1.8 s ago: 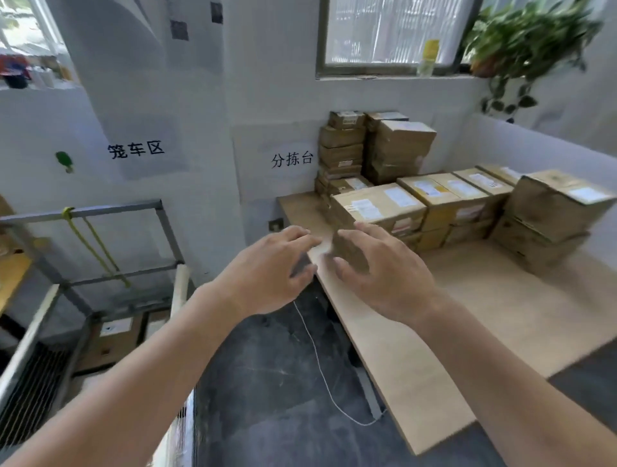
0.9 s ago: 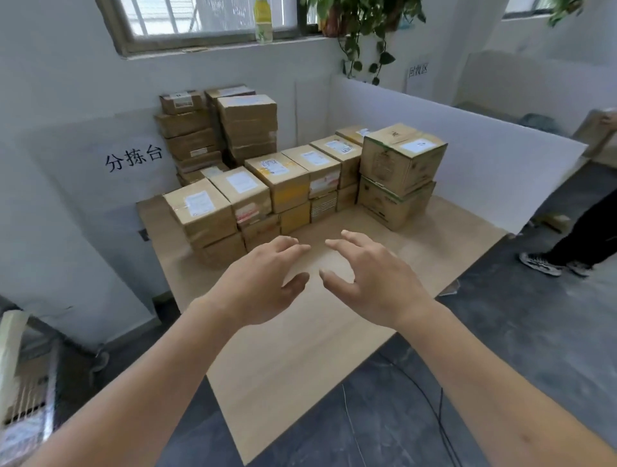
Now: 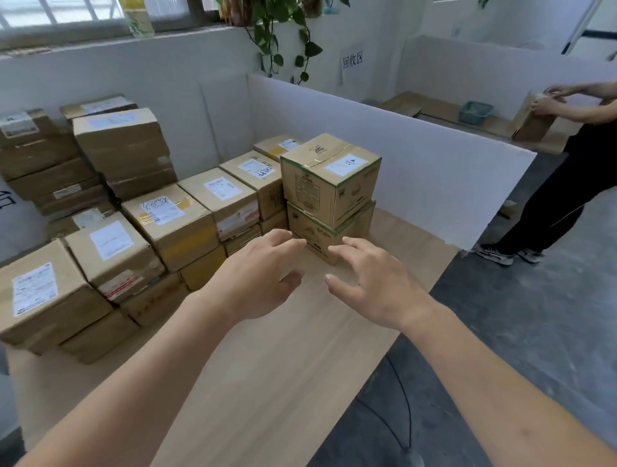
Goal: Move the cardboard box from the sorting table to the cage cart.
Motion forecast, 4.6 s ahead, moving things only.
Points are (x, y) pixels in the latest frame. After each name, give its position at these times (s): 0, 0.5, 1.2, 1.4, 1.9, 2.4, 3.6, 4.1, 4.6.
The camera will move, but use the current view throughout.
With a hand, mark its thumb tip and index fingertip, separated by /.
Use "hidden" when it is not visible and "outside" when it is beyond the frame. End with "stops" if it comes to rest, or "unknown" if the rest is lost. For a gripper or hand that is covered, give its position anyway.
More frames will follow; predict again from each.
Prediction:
cardboard box with HEAVY label and green stripe: (330, 178) (330, 178) (330, 178) (329, 176) (336, 187) (328, 212) outside outside hidden
left hand: (301, 267)/(307, 234) (389, 217)/(379, 194) (345, 179)/(329, 169) (344, 168)/(323, 163) (357, 177)/(336, 169) (371, 205)/(341, 198) outside unknown
right hand: (326, 272)/(330, 242) (426, 205)/(414, 186) (372, 164)/(367, 155) (365, 159)/(360, 153) (372, 163)/(363, 150) (377, 177)/(357, 159) outside outside unknown

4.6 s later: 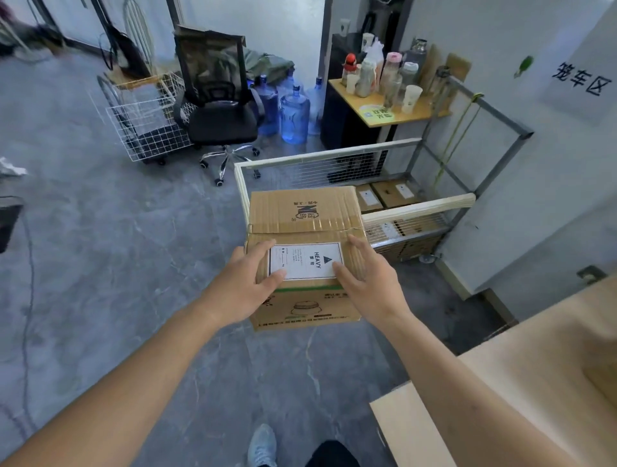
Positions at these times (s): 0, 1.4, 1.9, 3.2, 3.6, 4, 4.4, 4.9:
cardboard box with HEAVY label and green stripe: (306, 255) (280, 171) (281, 197) (278, 224) (278, 222) (280, 227) stops
left hand: (283, 268)/(273, 236) (269, 164)/(264, 159) (273, 186)/(269, 183) (273, 228)/(268, 216) (277, 222)/(273, 216) (278, 201)/(278, 197) (273, 160)/(275, 155) (295, 107)/(302, 97)
right hand: (337, 260)/(352, 233) (293, 158)/(299, 150) (295, 183)/(298, 178) (291, 224)/(289, 212) (289, 218)/(288, 210) (287, 196)/(287, 194) (281, 157)/(287, 154) (301, 104)/(312, 99)

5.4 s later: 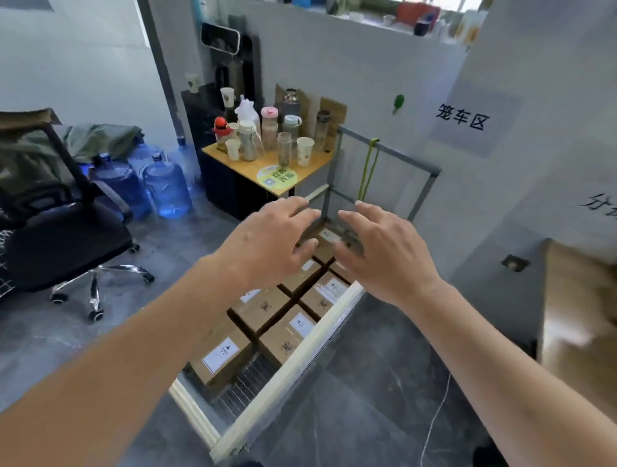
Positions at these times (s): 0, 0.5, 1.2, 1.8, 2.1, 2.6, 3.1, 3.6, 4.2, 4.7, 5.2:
left hand: (317, 239)/(319, 204) (440, 273)/(465, 231) outside outside outside unknown
right hand: (334, 239)/(342, 210) (473, 287)/(502, 253) outside outside outside unknown

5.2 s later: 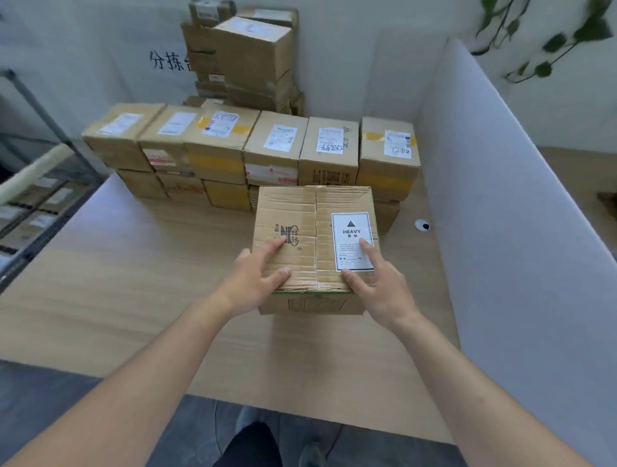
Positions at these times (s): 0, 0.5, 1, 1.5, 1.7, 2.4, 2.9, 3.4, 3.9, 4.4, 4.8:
cardboard box with HEAVY label and green stripe: (314, 246) (171, 244) outside outside outside outside outside outside outside outside outside
left hand: (288, 266)/(285, 234) (120, 286)/(102, 244) outside outside outside outside outside outside outside outside outside
right hand: (346, 268)/(365, 237) (197, 260)/(212, 215) outside outside outside outside outside outside outside outside outside

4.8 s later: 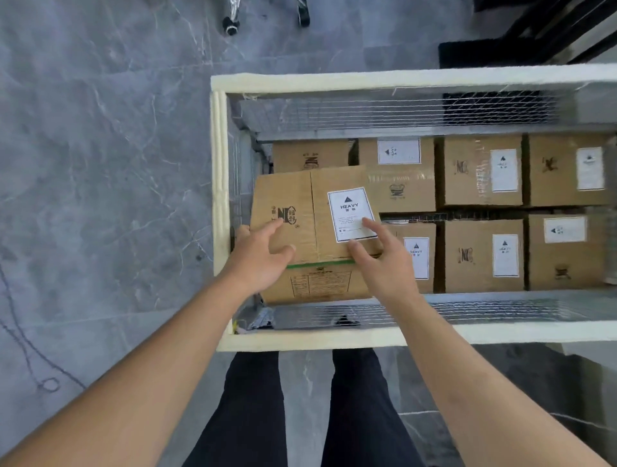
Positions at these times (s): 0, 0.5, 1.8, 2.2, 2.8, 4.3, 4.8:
cardboard box with HEAVY label and green stripe: (316, 229) (317, 236) (318, 253) (315, 258) (311, 257) (311, 257) hidden
left hand: (295, 243)/(282, 213) (302, 254)/(289, 224) (299, 284)/(295, 228) (295, 288)/(293, 237) (300, 262)/(302, 241) unknown
right hand: (353, 239)/(364, 217) (340, 253)/(350, 227) (348, 279)/(340, 241) (335, 278)/(334, 251) (332, 267)/(330, 246) unknown

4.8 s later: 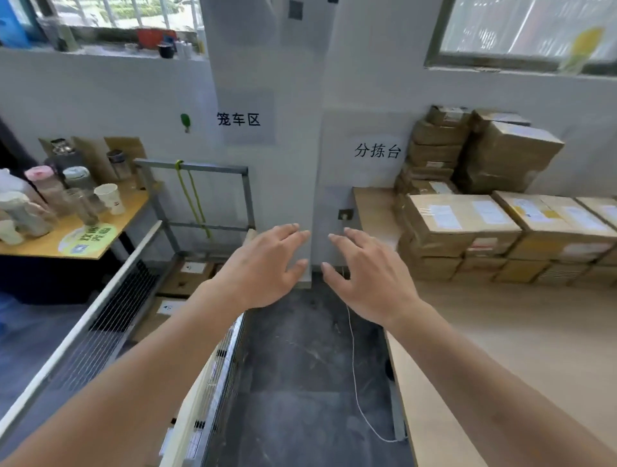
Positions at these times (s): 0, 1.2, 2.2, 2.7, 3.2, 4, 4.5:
small cardboard box with shipping label: (439, 223) (439, 223) (420, 224) (383, 208) (320, 204) (247, 227) (211, 244)
left hand: (307, 258)/(306, 226) (420, 222)/(429, 209) (418, 221)/(414, 206) (378, 206)/(372, 191) (311, 203)/(305, 189) (250, 222)/(234, 218) (214, 238)/(198, 238)
right hand: (325, 262)/(334, 233) (445, 224)/(455, 219) (436, 222)/(445, 210) (395, 206)/(402, 192) (327, 199)/(329, 185) (260, 215)/(255, 208) (222, 230)/(216, 223)

